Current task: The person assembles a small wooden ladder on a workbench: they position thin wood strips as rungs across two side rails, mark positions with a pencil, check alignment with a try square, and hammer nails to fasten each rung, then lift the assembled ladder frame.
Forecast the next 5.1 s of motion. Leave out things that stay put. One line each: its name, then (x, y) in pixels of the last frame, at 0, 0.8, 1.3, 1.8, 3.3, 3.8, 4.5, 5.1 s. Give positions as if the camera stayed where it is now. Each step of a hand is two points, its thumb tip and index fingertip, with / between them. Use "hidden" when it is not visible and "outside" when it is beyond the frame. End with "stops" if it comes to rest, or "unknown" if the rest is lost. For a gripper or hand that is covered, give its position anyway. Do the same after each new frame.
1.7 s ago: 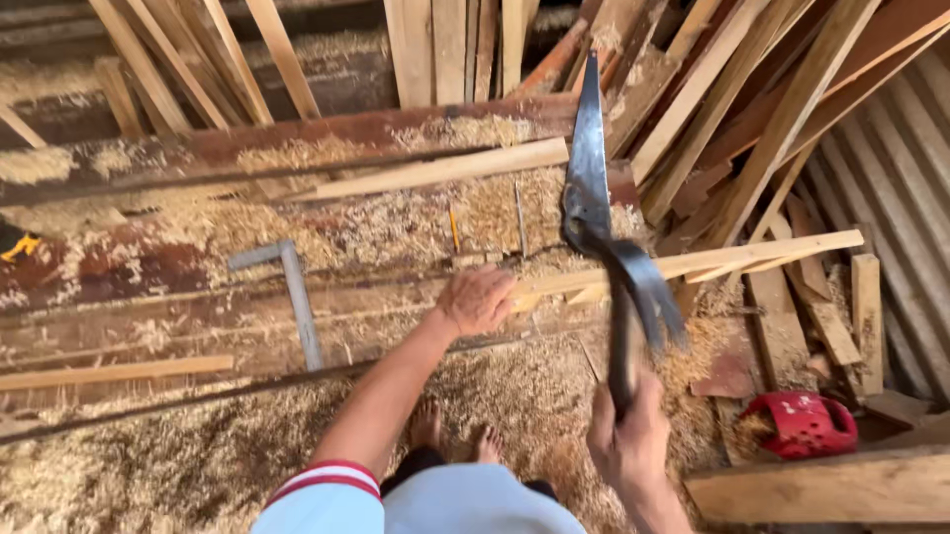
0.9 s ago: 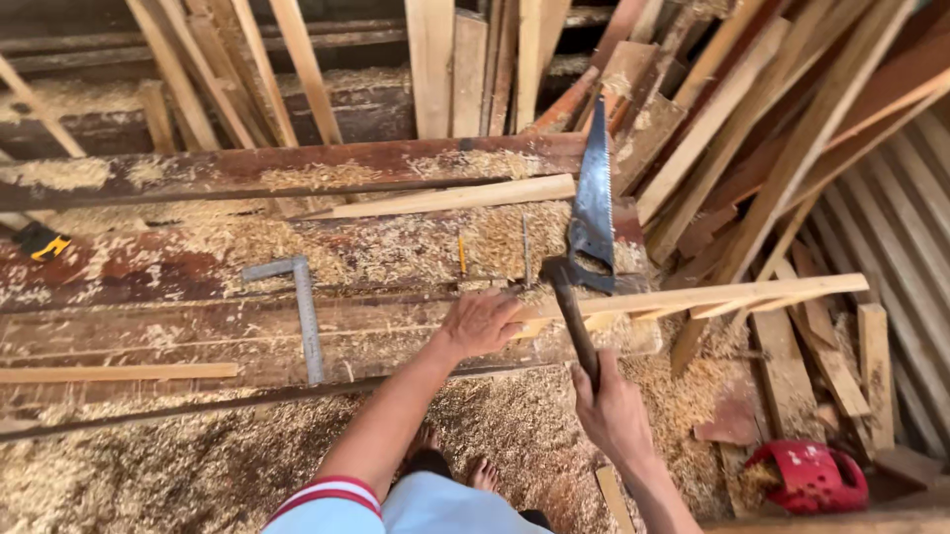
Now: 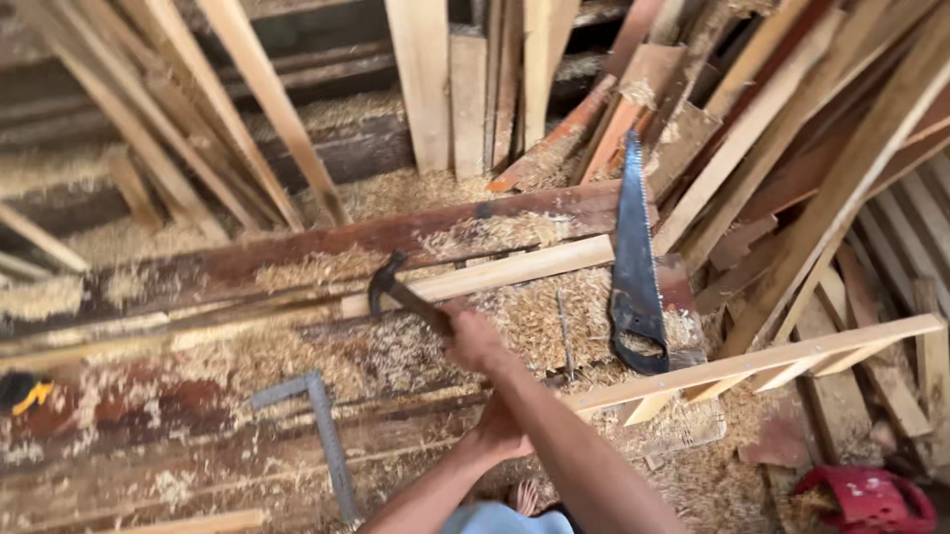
claw hammer: (416, 303) (442, 333) stops
wooden ladder frame with rungs: (742, 371) (705, 380) (477, 369) (219, 414) (286, 419) (518, 456) (685, 428) (478, 424)
long thin wooden rail: (186, 524) (186, 524) (186, 524) (76, 521) (9, 398) (502, 385) (746, 411) (488, 406)
left hand: (560, 426)/(548, 411) (512, 421)/(500, 408) (173, 484)/(141, 478) (2, 522)/outside (100, 464)/(130, 434) (483, 437)/(450, 419) (708, 410)/(714, 384) (549, 400)/(541, 393)
right hand: (455, 345)/(442, 314) (701, 347)/(698, 351) (468, 345)/(469, 354) (239, 385)/(242, 389) (396, 443)/(370, 421) (571, 500)/(553, 480) (693, 381)/(661, 365) (686, 399)/(689, 384)

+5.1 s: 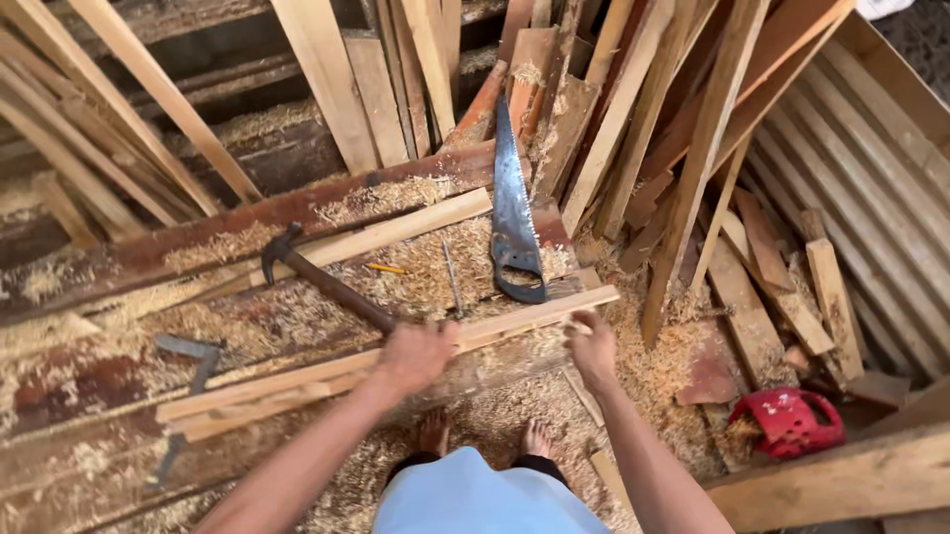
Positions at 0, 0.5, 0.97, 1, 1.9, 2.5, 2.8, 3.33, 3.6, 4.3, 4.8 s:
wooden ladder frame with rungs: (386, 377) (362, 378) (341, 384) (340, 387) (333, 386) (331, 385) (332, 386) (315, 394) (314, 394) (314, 394) (298, 397)
long thin wooden rail: (389, 356) (351, 361) (335, 365) (335, 367) (317, 370) (314, 368) (315, 371) (295, 381) (294, 383) (294, 383) (281, 400)
left hand: (442, 341)/(435, 337) (402, 354)/(398, 336) (395, 361)/(383, 347) (392, 362)/(380, 349) (466, 337)/(450, 341) (474, 335)/(457, 333) (474, 338)/(458, 337) (472, 342)/(468, 311) (472, 324)/(443, 265) (475, 311)/(474, 304) (471, 317)/(466, 322)
right hand: (568, 325)/(573, 313) (506, 324)/(500, 309) (500, 333)/(495, 320) (501, 330)/(493, 317) (485, 334)/(479, 325) (483, 329)/(479, 325) (483, 332)/(478, 328) (468, 305)/(469, 300) (453, 316)/(448, 305) (486, 301)/(489, 301) (384, 303)/(382, 298)

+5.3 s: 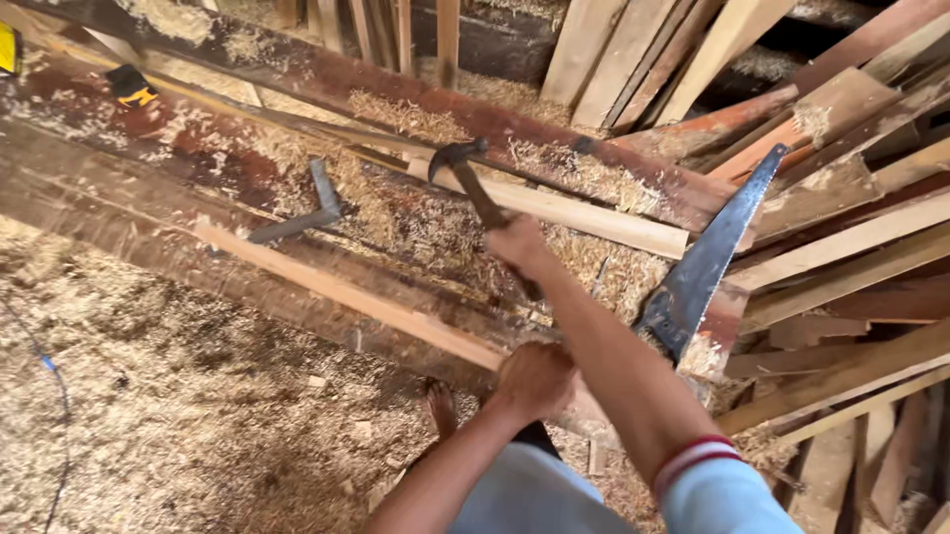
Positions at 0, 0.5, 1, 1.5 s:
claw hammer: (487, 212) (661, 332) (648, 358) (672, 447)
wooden ladder frame with rungs: (398, 314) (408, 325) (411, 332) (431, 345)
long thin wooden rail: (378, 309) (387, 314) (396, 305) (409, 308)
left hand: (563, 376)/(567, 366) (576, 366)/(577, 359) (590, 343)/(586, 341) (603, 378)/(611, 376)
right hand: (484, 239)/(492, 244) (622, 379)/(652, 371) (609, 387)/(630, 397) (627, 440)/(648, 432)

